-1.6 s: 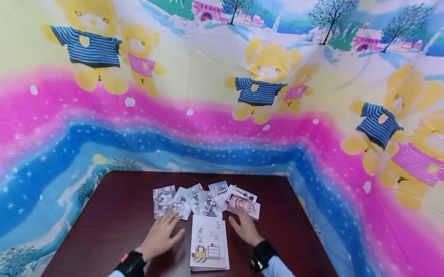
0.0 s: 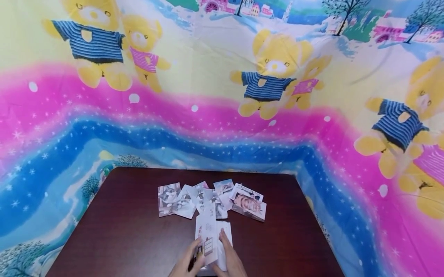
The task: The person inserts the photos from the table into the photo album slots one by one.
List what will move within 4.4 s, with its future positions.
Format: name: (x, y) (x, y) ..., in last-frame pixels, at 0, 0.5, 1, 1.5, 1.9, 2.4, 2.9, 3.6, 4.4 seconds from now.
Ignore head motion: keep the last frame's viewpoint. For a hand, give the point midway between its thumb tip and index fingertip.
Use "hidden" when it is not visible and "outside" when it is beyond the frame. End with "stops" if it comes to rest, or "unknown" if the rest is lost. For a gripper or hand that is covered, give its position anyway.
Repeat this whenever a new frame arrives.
white photo album: (214, 246) (202, 244) (195, 247) stops
left hand: (202, 247) (170, 232) (163, 245) (166, 250) (165, 231) (173, 205) (176, 209) (174, 209) (172, 207)
right hand: (215, 249) (185, 264) (188, 269) (184, 272) (192, 265) (202, 266) (209, 269) (215, 264) (217, 257)

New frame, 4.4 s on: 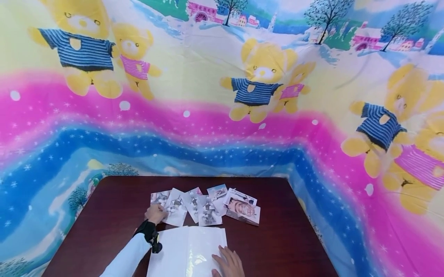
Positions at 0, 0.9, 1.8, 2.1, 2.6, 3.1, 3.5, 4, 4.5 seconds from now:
pale gray pet photo: (175, 207) (179, 209) (205, 240) (209, 230) (209, 204) (208, 202) (206, 205) (209, 210) (205, 215)
left hand: (165, 214) (166, 221) (195, 243) (197, 237) (205, 245) stops
right hand: (212, 263) (192, 221) (211, 236) (216, 222) (219, 201) (217, 203) (217, 206) (219, 209) (215, 206)

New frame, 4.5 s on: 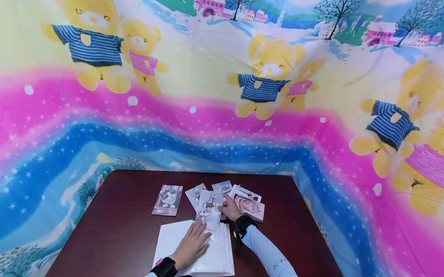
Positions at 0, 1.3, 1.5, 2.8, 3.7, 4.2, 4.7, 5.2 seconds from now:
pale gray pet photo: (210, 211) (207, 227) (207, 230) (207, 244) hidden hidden hidden hidden
left hand: (209, 241) (199, 268) (199, 267) (201, 258) (174, 227) (168, 227) (164, 233) (162, 240)
right hand: (220, 202) (213, 210) (213, 212) (211, 218) (189, 246) (183, 254) (181, 257) (180, 262)

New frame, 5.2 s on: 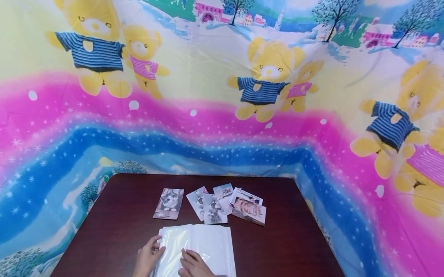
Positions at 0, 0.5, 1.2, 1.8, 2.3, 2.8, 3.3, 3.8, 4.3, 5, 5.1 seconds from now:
gray and white cat photo: (169, 204) (169, 204) (169, 204) (170, 204) (165, 205) (158, 208) (157, 207) (176, 215) (190, 223) (208, 233) (209, 234)
left hand: (163, 244) (165, 245) (161, 227) (162, 214) (158, 215) (148, 217) (148, 219) (166, 227) (180, 234) (196, 242) (198, 242)
right hand: (180, 265) (179, 266) (205, 254) (210, 259) (194, 263) (181, 273) (181, 275) (181, 271) (204, 250) (214, 234) (214, 234)

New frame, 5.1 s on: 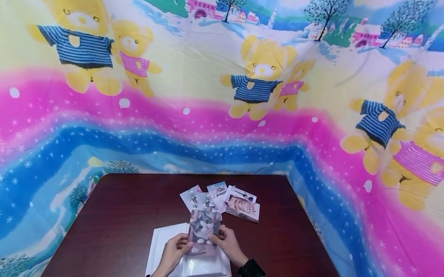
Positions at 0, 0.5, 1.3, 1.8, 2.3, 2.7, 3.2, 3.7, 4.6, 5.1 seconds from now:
gray and white cat photo: (204, 233) (212, 216) (213, 202) (208, 202) (205, 200) (206, 203) (208, 206) (205, 207) stops
left hand: (192, 241) (193, 239) (204, 240) (204, 241) (205, 241) (204, 241) (204, 241) (204, 241) (202, 240) (204, 248)
right hand: (209, 233) (220, 221) (221, 205) (215, 204) (213, 202) (214, 206) (217, 209) (214, 207) (210, 201) (210, 193)

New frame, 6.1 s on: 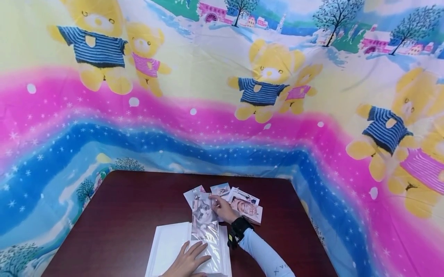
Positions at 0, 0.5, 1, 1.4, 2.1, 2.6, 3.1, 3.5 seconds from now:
gray and white cat photo: (205, 218) (205, 223) (204, 227) (205, 229) (204, 230) (204, 234) (204, 238) (204, 239)
right hand: (211, 203) (210, 207) (210, 209) (210, 212) (209, 217) stops

